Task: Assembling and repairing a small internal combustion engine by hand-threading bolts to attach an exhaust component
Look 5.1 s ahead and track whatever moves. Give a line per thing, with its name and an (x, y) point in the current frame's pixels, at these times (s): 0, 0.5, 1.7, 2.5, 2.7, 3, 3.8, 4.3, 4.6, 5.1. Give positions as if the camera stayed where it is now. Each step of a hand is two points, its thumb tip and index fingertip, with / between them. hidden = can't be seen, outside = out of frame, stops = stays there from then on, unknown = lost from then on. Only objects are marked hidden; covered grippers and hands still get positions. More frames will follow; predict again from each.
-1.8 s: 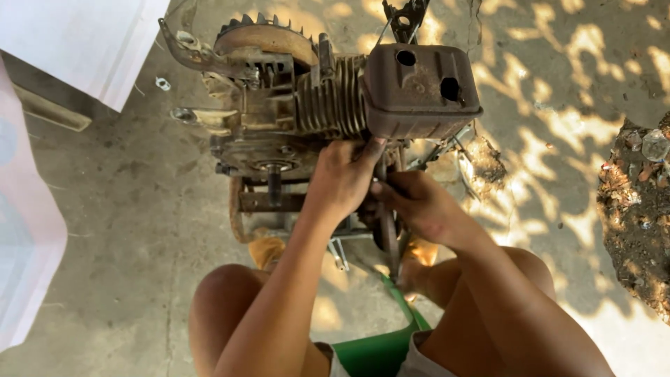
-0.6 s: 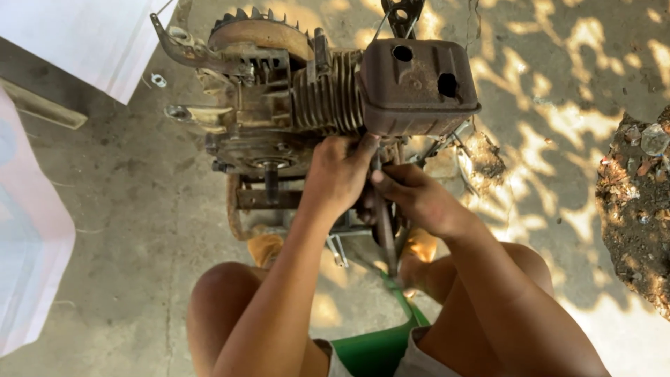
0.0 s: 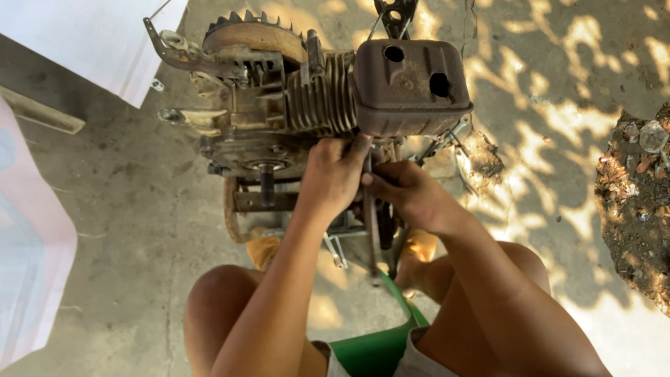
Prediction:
long metal wrench: (372, 213) (366, 207) (351, 212) (364, 215) (415, 205) (376, 208) (347, 206) (386, 210) (356, 212) (430, 197)
left hand: (365, 136)/(361, 177) (368, 140)/(356, 181) (362, 139)/(351, 182) (364, 142)/(355, 184) (365, 136)/(357, 179) (364, 143)/(357, 178) (359, 146)/(358, 152) (368, 150)/(362, 174) (369, 152)/(359, 180) (384, 151)/(376, 180)
right hand: (361, 182)/(370, 201) (359, 193)/(366, 197) (350, 196)/(358, 203) (357, 201)/(367, 203) (380, 175)/(383, 196) (367, 196)/(375, 198) (343, 196)/(352, 203) (381, 197)/(391, 199) (359, 213)/(367, 214) (407, 181)/(411, 198)

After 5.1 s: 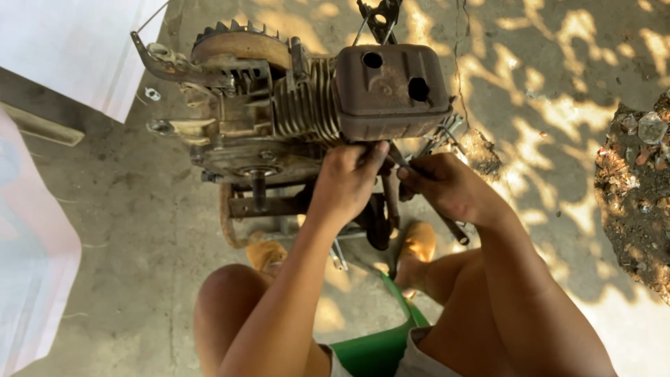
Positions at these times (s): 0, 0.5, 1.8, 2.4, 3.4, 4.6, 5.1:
long metal wrench: (427, 195) (402, 189) (407, 207) (401, 205) (378, 213) (410, 205) (411, 194)
left hand: (379, 150)/(372, 180) (385, 143)/(379, 173) (388, 144)/(378, 163) (386, 148)/(374, 176) (386, 156)/(379, 167) (389, 137)/(387, 152) (386, 143)/(382, 160)
right hand: (404, 179)/(408, 197) (387, 193)/(392, 199) (390, 200)/(393, 206) (395, 203)/(396, 205) (382, 209)/(382, 222) (401, 197)/(402, 200) (382, 201)/(388, 207)

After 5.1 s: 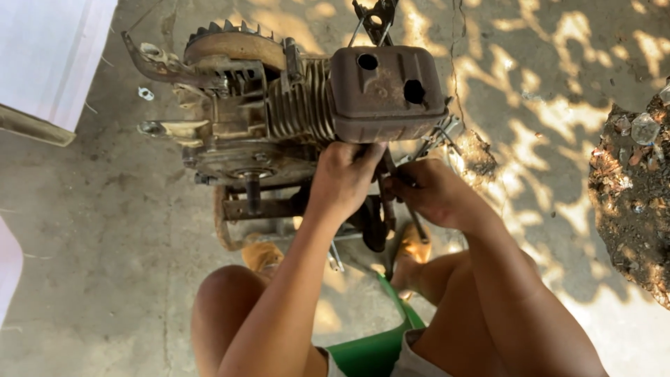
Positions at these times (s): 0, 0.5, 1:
long metal wrench: (404, 195) (395, 204) (418, 191)
right hand: (375, 202)/(381, 208) (384, 188)/(389, 200) (398, 170)/(403, 196)

